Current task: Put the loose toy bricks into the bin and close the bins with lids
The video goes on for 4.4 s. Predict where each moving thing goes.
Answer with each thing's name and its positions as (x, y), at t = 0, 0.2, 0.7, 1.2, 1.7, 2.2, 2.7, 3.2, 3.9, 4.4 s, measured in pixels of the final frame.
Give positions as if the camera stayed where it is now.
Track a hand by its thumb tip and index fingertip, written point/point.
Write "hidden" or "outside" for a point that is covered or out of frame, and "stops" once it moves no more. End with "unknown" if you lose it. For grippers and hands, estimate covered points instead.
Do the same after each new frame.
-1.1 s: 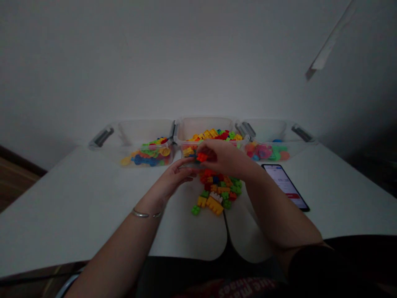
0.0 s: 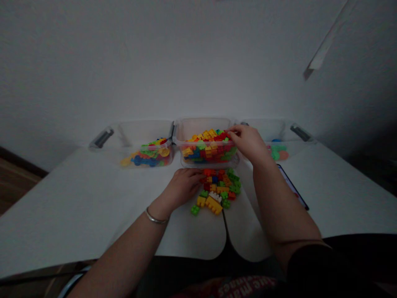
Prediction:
small orange brick: (200, 178) (200, 179) (198, 180) (194, 167) (195, 168) (205, 147) (223, 135) hidden hidden hidden
small green brick: (195, 210) (195, 210) (195, 210) (195, 210) (195, 210) (195, 210) (196, 199) (197, 190) (191, 175) (195, 169)
small yellow brick: (201, 201) (201, 201) (201, 201) (201, 201) (201, 201) (201, 201) (201, 201) (203, 195) (203, 189) (203, 189)
left hand: (197, 184)/(206, 178) (198, 184)/(203, 178) (197, 182)/(198, 178) (195, 168)/(195, 164) (196, 168)/(199, 158) (202, 177)/(201, 170) (200, 214)/(208, 194) (199, 199)/(204, 189) (195, 180)/(196, 172) (198, 169)/(192, 155)
right hand: (228, 133)/(225, 134) (226, 132)/(224, 136) (225, 131)/(220, 125) (200, 153)/(194, 149) (195, 172)/(185, 168) (206, 148)/(200, 147) (221, 134)/(216, 133) (214, 136)/(216, 137) (211, 140)/(205, 134) (196, 169)/(187, 167)

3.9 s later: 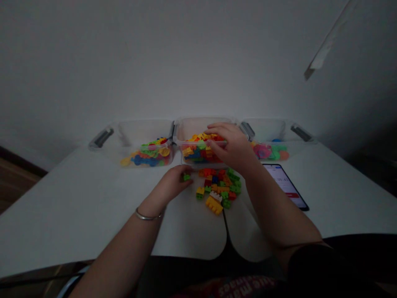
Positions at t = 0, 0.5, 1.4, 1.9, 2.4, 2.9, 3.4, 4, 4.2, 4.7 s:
small green brick: (187, 177) (190, 171) (200, 154) (223, 130) (224, 139) hidden hidden hidden hidden hidden
small yellow brick: (200, 191) (200, 191) (200, 191) (200, 191) (199, 188) (198, 176) (195, 167) (196, 168) stops
small green brick: (200, 196) (200, 196) (200, 196) (200, 196) (200, 189) (200, 181) (195, 171) stops
left hand: (192, 181)/(193, 173) (196, 171)/(189, 156) (195, 171)/(193, 160) (198, 204)/(204, 186) (197, 196)/(200, 186) (199, 184)/(197, 175) (196, 171)/(196, 165) (195, 170)/(197, 166) (196, 173)/(196, 167) (194, 174)/(192, 167)
right hand: (209, 141)/(202, 135) (193, 171)/(184, 168) (202, 159)/(198, 153) (225, 131)/(218, 126) (217, 138)/(217, 137) (214, 138)/(211, 130) (198, 166)/(188, 159) (198, 172)/(189, 167) (199, 173)/(190, 169) (202, 172)/(194, 170)

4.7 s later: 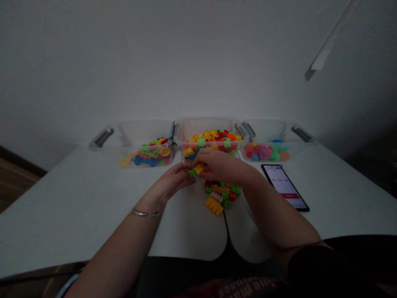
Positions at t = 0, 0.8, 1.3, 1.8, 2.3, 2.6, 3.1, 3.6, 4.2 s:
small yellow brick: (198, 169) (222, 135) stops
small green brick: (192, 172) (188, 170) (189, 170) (190, 166) (190, 167) (191, 167) (206, 149) (224, 132) hidden
left hand: (193, 175)/(191, 168) (188, 173)/(187, 165) (189, 172)/(187, 164) (190, 168)/(188, 161) (190, 167)/(191, 162) (190, 165)/(190, 166) (197, 180)/(201, 173) (195, 183)/(205, 176) (194, 182)/(199, 183)
right hand: (201, 172)/(193, 171) (217, 136)/(216, 131) (212, 140)/(214, 129) (194, 163)/(185, 156) (194, 172)/(183, 170) (193, 172)/(187, 171) (207, 151)/(204, 148) (227, 132)/(220, 133) (218, 136)/(217, 140)

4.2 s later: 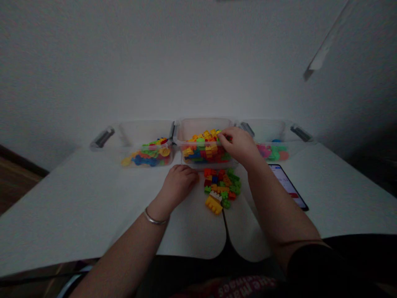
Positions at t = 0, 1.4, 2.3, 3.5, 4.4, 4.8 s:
small orange brick: (197, 175) (195, 164) (226, 133) hidden hidden hidden
small red brick: (208, 182) (208, 182) (208, 182) (205, 181) (198, 169) (198, 168)
left hand: (196, 181)/(201, 182) (195, 164)/(194, 162) (203, 187)/(210, 179) (202, 184)/(204, 184) (198, 168)/(196, 161) (198, 169)/(197, 162)
right hand: (220, 135)/(218, 139) (196, 166)/(191, 163) (228, 132)/(221, 133) (214, 139)/(209, 135) (200, 163)/(196, 162) (199, 172)/(193, 169)

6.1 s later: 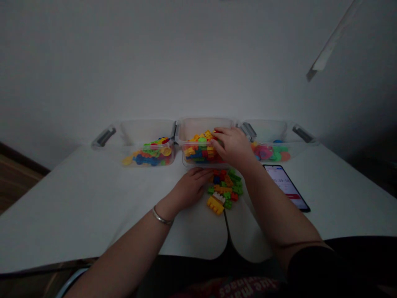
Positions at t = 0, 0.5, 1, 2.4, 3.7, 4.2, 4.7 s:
red-orange brick: hidden hidden (198, 177) (205, 150) (226, 135) stops
small light orange brick: (211, 178) (211, 178) (211, 178) (211, 178) (202, 180) (199, 172) (197, 168)
left hand: (201, 187)/(217, 175) (200, 181)/(211, 175) (195, 180)/(203, 178) (199, 172)/(197, 159) (200, 183)/(205, 184) (202, 175)/(197, 163) (198, 169)/(196, 157)
right hand: (211, 140)/(211, 136) (209, 143)/(209, 137) (209, 143)/(206, 134) (204, 152)/(197, 149) (217, 134)/(215, 126) (204, 149)/(197, 146) (197, 174)/(189, 168)

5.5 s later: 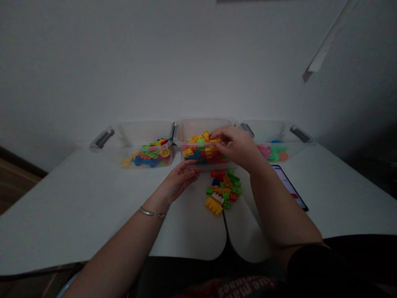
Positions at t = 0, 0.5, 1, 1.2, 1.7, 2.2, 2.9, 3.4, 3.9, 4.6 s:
small light orange brick: (215, 141) (227, 135) hidden hidden hidden hidden hidden hidden hidden hidden
long yellow brick: (214, 206) (214, 206) (213, 203) (211, 199) (204, 186) (200, 169) (194, 164) (203, 136) (207, 134) (204, 136)
long white brick: (218, 199) (218, 199) (218, 200) (215, 194) (207, 181) stops
small green brick: (210, 191) (210, 191) (210, 191) (210, 191) (210, 191) (210, 191) (210, 191) (210, 191) (210, 191) (195, 180)
left hand: (196, 172)/(195, 162) (205, 190)/(208, 183) (211, 208)/(215, 197) (208, 201)/(213, 191) (200, 189)/(202, 181) (198, 171)/(195, 168) (192, 163)/(193, 159) (189, 163)/(191, 159) (193, 175)/(197, 170) (194, 184)/(199, 176)
right hand: (215, 143)/(210, 141) (220, 134)/(221, 134) (217, 134)/(218, 131) (217, 136)/(217, 130) (214, 138)/(212, 131) (210, 141)/(203, 136) (196, 167)/(186, 163) (211, 138)/(205, 136) (210, 138)/(206, 135) (204, 144)/(201, 128)

